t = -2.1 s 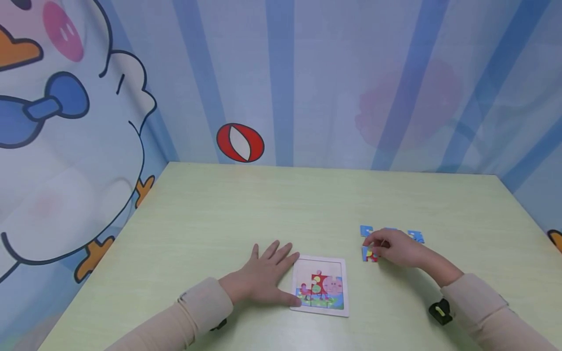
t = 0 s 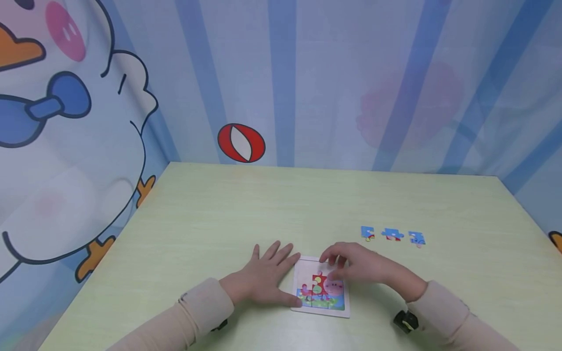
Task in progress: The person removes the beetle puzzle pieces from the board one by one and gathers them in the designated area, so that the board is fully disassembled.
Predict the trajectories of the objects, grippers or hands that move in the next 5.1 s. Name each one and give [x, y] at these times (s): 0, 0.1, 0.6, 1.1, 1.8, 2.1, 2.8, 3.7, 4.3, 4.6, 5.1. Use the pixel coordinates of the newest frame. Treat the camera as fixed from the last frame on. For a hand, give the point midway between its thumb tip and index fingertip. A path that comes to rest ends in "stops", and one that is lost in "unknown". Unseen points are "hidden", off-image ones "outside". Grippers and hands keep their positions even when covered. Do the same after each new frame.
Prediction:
red puzzle piece with yellow spots: [320, 284] [320, 284] [320, 284] [319, 284] [320, 282] [320, 281] [320, 281] [336, 271] [369, 259] [381, 256] [392, 255]
right hand: [319, 263] [319, 264] [316, 269] [315, 275] [315, 276] [313, 274] [314, 273] [331, 256] [359, 248] [370, 246] [381, 244]

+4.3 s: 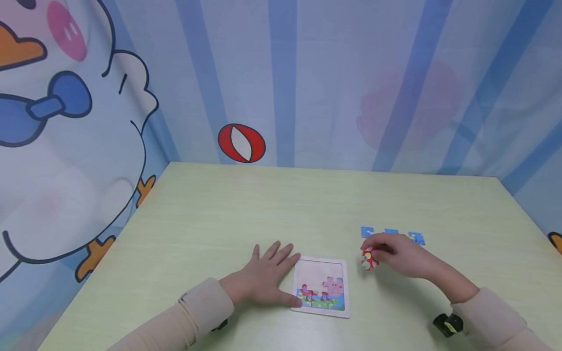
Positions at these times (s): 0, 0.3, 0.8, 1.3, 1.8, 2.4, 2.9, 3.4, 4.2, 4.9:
red puzzle piece with yellow spots: [369, 259] [381, 257] [392, 255] [396, 257] stops
right hand: [359, 248] [370, 247] [381, 244] [384, 246] [384, 247] [385, 247] [377, 241] [355, 243] [327, 264] [326, 275]

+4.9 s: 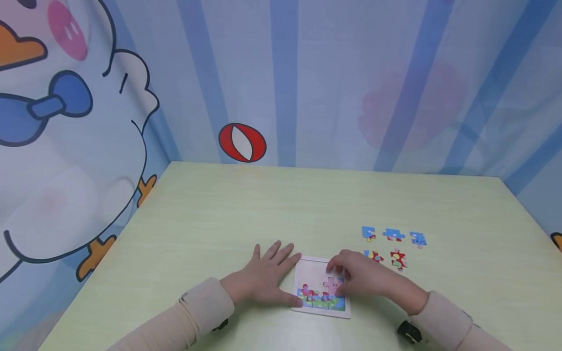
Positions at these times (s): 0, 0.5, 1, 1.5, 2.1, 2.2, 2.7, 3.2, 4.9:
pink face puzzle piece: [334, 286] [334, 285] [334, 284] [333, 284] [334, 285] [334, 285] [335, 285] [356, 273] [426, 261]
right hand: [327, 274] [328, 277] [328, 277] [328, 275] [329, 277] [329, 277] [330, 278] [352, 265] [414, 250]

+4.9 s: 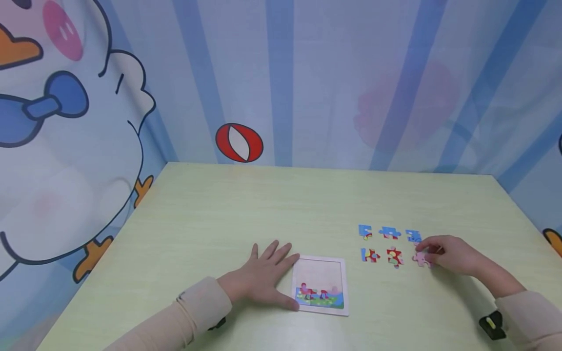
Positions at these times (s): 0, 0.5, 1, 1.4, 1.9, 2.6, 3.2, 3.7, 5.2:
blue, green and magenta corner puzzle piece: [303, 294] [303, 294] [303, 294] [303, 294] [303, 294] [303, 295] [303, 294] [304, 293] [333, 282]
right hand: [410, 248] [396, 242] [357, 243] [327, 256] [305, 275] [301, 287] [300, 287] [301, 287] [328, 267]

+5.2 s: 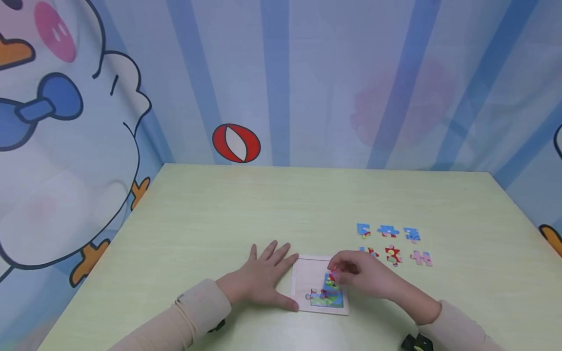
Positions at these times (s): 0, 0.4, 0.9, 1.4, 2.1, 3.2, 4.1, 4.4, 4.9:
blue, green and magenta corner puzzle piece: [332, 282] [361, 279] [369, 281] stops
right hand: [327, 267] [350, 265] [359, 267] [363, 268] [350, 262] [312, 281] [310, 290] stops

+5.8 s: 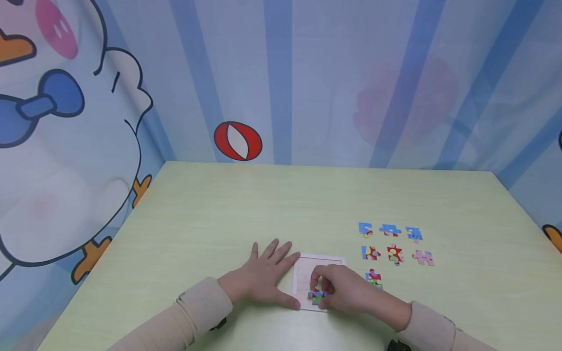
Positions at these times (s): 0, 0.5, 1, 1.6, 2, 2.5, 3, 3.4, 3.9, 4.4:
green and blue edge puzzle piece: [317, 295] [317, 294] [317, 292] [342, 277] [378, 276] [398, 277] [401, 282] stops
right hand: [312, 289] [313, 284] [314, 282] [338, 267] [371, 264] [387, 268] [389, 272] [388, 274] [385, 270] [367, 264]

